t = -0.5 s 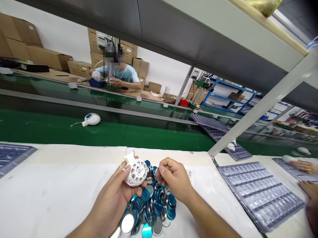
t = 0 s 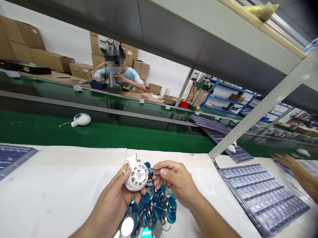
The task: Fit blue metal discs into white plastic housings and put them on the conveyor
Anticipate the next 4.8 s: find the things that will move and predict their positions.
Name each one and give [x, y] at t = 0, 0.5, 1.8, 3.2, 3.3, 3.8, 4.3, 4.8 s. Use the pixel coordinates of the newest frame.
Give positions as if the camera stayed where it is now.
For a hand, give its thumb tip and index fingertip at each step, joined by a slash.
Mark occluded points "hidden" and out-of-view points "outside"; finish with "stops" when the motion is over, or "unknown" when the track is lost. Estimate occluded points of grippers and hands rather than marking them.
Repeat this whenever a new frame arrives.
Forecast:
white plastic housing: [137, 177] [139, 178] [135, 186] [141, 200] [141, 202] [143, 202] [144, 199] [147, 193]
blue metal disc: [157, 172] [157, 178] [150, 189] hidden hidden [144, 219] [145, 212] [147, 200]
left hand: [134, 166]/[141, 163] [135, 173]/[137, 160] [145, 196]/[131, 175] [146, 204]/[144, 181] [145, 207]/[143, 178] [139, 207]/[145, 180] [146, 206]/[148, 185] [150, 200]/[150, 181]
right hand: [158, 171]/[153, 169] [159, 174]/[159, 173] [155, 180]/[154, 185] [149, 215]/[140, 181] [150, 221]/[140, 184] [151, 229]/[139, 182] [147, 218]/[142, 185] [152, 194]/[142, 178]

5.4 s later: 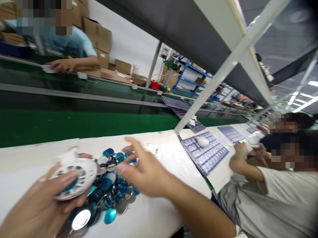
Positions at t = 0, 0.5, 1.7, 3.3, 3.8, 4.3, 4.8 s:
white plastic housing: [62, 151] [49, 132] [49, 132] [49, 132] hidden hidden hidden
white plastic housing: [202, 141] [207, 138] [63, 180] hidden hidden hidden hidden
white plastic housing: hidden hidden hidden [197, 138] [197, 138] [197, 139] [82, 174]
blue metal disc: hidden hidden [110, 170] [86, 200] [62, 151] [48, 122] [48, 122]
right hand: [128, 161]/[132, 138] [203, 133]/[208, 131] [116, 168]/[116, 163] [90, 198]/[89, 169] [204, 130]/[207, 129] [199, 131]/[204, 129] [123, 154]/[117, 148]

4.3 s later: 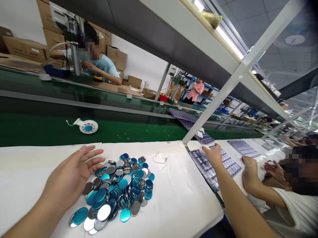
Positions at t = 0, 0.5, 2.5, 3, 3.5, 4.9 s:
white plastic housing: [205, 149] [108, 170] [125, 180] [126, 180] [120, 177] [41, 107]
blue metal disc: hidden hidden [128, 191] [129, 191] [123, 190] [93, 125]
left hand: [93, 147]/[99, 147] [107, 160]/[114, 157] unknown
right hand: [207, 142]/[212, 141] [138, 159]/[133, 153] [132, 191]/[121, 171] [134, 186]/[123, 170] [126, 194]/[118, 171] [146, 156]/[139, 157]

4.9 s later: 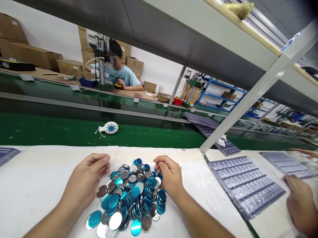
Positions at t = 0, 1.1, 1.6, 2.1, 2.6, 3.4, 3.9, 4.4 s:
left hand: [111, 156]/[107, 157] [119, 160]/[117, 166] [137, 200]/[137, 165] [134, 184]/[138, 171] [134, 183]/[136, 167] [130, 174]/[138, 168] [133, 180]/[137, 167] [132, 177]/[138, 169]
right hand: [160, 163]/[153, 163] [157, 165]/[150, 167] [136, 211]/[137, 165] [141, 183]/[137, 170] [139, 191]/[137, 168] [145, 177]/[140, 170] [140, 192]/[137, 171] [142, 183]/[138, 175]

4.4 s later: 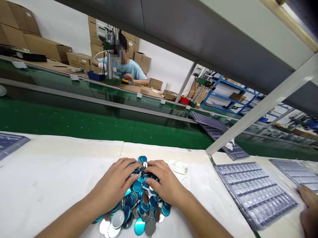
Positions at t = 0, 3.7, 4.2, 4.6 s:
left hand: [137, 174]/[142, 166] [144, 178]/[143, 164] [140, 176]/[140, 169] [142, 180]/[146, 165]
right hand: [146, 180]/[143, 172] [139, 178]/[142, 164] [150, 171]/[146, 168] [144, 173]/[142, 169]

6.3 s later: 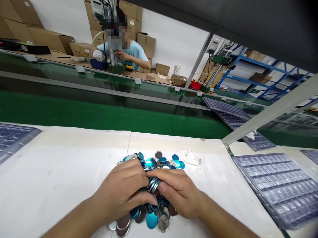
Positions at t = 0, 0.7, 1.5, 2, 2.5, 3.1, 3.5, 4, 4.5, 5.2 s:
small stack of metal discs: [154, 185] [155, 179] [152, 175] [150, 173] [152, 175] [149, 181] [150, 185] [155, 191] [157, 198] [154, 196]
left hand: [158, 200]/[145, 194] [150, 185]/[157, 177] [148, 177]/[160, 172] [146, 176]/[156, 173] [148, 177]/[159, 172] [157, 186]/[158, 192] [155, 176]/[164, 180] [156, 180]/[169, 177] [155, 189]/[162, 193] [163, 191]/[154, 197]
right hand: [160, 186]/[145, 176] [160, 185]/[151, 168] [163, 177]/[159, 175] [160, 182]/[154, 168] [164, 177]/[158, 176] [157, 184]/[159, 176] [146, 206]/[146, 171] [152, 202]/[149, 178] [153, 210]/[151, 182] [153, 208]/[149, 182]

